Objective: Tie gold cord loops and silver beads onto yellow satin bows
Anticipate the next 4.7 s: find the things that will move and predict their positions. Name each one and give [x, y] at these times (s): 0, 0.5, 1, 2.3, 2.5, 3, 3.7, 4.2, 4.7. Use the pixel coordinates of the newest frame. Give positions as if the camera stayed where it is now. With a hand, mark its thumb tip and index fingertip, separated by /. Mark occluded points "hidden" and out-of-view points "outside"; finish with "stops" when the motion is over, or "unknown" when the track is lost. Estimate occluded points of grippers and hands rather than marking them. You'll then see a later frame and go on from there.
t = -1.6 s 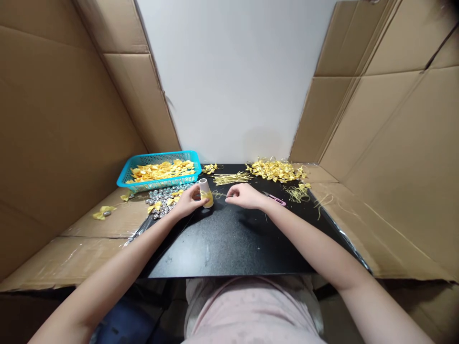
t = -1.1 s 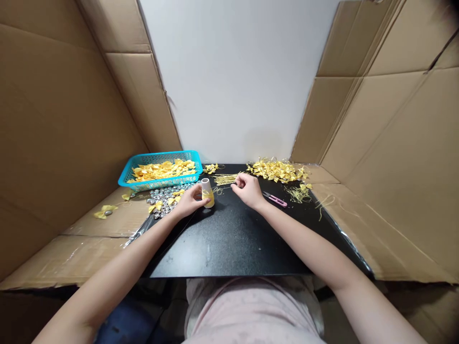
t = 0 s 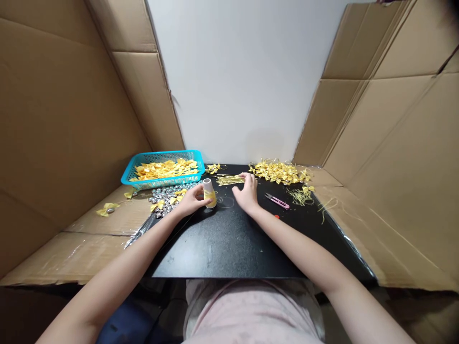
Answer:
left hand: [213, 200]/[211, 191] [210, 197]/[213, 189] [213, 207]/[216, 194] [213, 204]/[212, 193] [212, 203]/[212, 186] [221, 198]/[222, 197] [215, 200]/[217, 197] [199, 190]/[196, 194] [215, 201]/[211, 207]
right hand: [235, 187]/[237, 179] [185, 234]/[187, 224] [204, 221]/[212, 223] [386, 154]/[383, 179] [387, 157]/[385, 185] [427, 182]/[421, 212] [415, 201]/[413, 210] [270, 199]/[275, 197] [272, 197]/[273, 198]

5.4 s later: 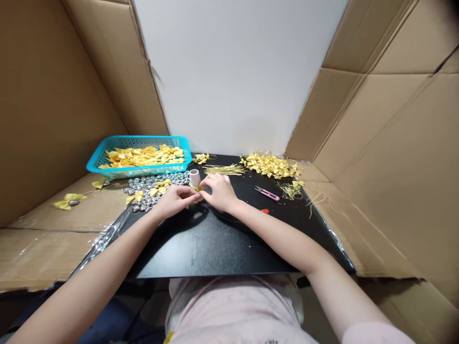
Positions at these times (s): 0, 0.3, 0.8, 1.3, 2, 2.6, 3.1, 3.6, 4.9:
yellow thread spool: [195, 184] [196, 185] [201, 186] [203, 186] [202, 188] [200, 147] [194, 150] [188, 154] hidden
left hand: [203, 197]/[199, 202] [201, 198]/[198, 203] [199, 200]/[194, 205] [201, 202]/[196, 206] [207, 197]/[206, 185] [194, 156]/[198, 149] unknown
right hand: [200, 192]/[200, 190] [201, 189]/[202, 191] [208, 183]/[207, 185] [217, 173]/[218, 174] [203, 189]/[211, 194] [262, 149]/[267, 154] [278, 142]/[279, 150] [224, 153]/[231, 163] [224, 173]/[231, 174]

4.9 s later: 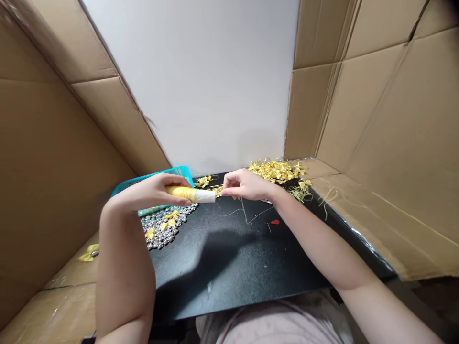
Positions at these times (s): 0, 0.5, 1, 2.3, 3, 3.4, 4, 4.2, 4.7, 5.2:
yellow thread spool: hidden [188, 193] [192, 190] [172, 158] [171, 156] [134, 152] [150, 159] [155, 162] [160, 156] [189, 159]
right hand: [221, 196]/[228, 195] [249, 203]/[247, 198] [212, 193]/[213, 198] [224, 259]/[205, 232] [211, 196]/[212, 199] [251, 186]/[254, 187] [300, 128]/[298, 140] [307, 126]/[302, 135] [256, 158]/[259, 152] [226, 167]/[229, 170]

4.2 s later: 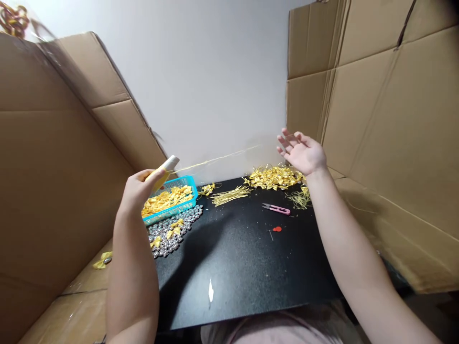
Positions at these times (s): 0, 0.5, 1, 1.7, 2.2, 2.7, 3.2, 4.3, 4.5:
yellow thread spool: [161, 173] [164, 168] [191, 170] [174, 168] [211, 175] [182, 169] [182, 170] [217, 188] [217, 188]
left hand: [165, 171]/[166, 175] [165, 165]/[170, 173] [196, 168]/[196, 174] [177, 164]/[180, 171] [215, 174]/[213, 180] [186, 165]/[187, 173] [186, 166]/[186, 174] [220, 193]/[217, 192] [220, 194]/[217, 192]
right hand: [302, 133]/[298, 142] [255, 165]/[259, 159] [223, 176]/[226, 179] [342, 118]/[342, 120] [211, 184]/[221, 180] [278, 159]/[282, 167] [274, 154]/[278, 157] [236, 163]/[239, 167] [238, 159]/[241, 164]

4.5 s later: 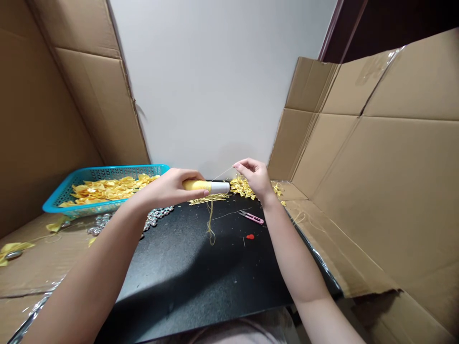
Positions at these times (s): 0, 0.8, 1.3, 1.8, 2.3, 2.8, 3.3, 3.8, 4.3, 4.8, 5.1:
yellow thread spool: [206, 187] [207, 195] [203, 171] [204, 179] [212, 202] [203, 180] [202, 224] [216, 208] [213, 200] [186, 209] [183, 201]
left hand: [209, 194]/[203, 192] [215, 197]/[214, 198] [206, 166]/[209, 159] [207, 172]/[215, 168] [216, 202]/[224, 196] [208, 175]/[210, 171] [209, 223]/[218, 225] [217, 206]/[227, 203] [216, 202]/[223, 197] [198, 206]/[197, 213] [195, 197]/[196, 202]
right hand: [235, 164]/[235, 169] [216, 191]/[218, 195] [212, 186]/[217, 184] [217, 193]/[228, 197] [228, 182]/[234, 188] [221, 183]/[229, 193] [245, 167]/[250, 177] [241, 170]/[244, 179] [229, 192]/[228, 197] [244, 186]/[244, 192] [244, 171]/[243, 175]

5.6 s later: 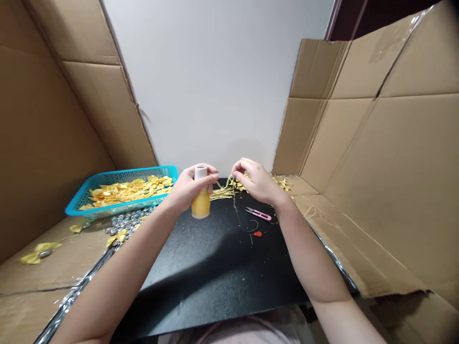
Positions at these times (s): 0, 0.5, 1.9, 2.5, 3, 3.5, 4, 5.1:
yellow thread spool: [201, 192] [201, 185] [196, 195] [192, 191] [187, 188] [190, 190] [192, 191] [196, 196]
left hand: [222, 178]/[217, 175] [216, 181]/[213, 188] [224, 181]/[220, 184] [214, 175]/[211, 181] [207, 172]/[203, 176] [209, 173]/[207, 176] [214, 173]/[208, 176] [217, 179]/[211, 182]
right hand: [235, 171]/[235, 178] [227, 176]/[228, 181] [224, 176]/[220, 181] [240, 174]/[238, 177] [236, 175]/[236, 181] [218, 179]/[218, 180] [245, 169]/[243, 177] [236, 169]/[236, 170]

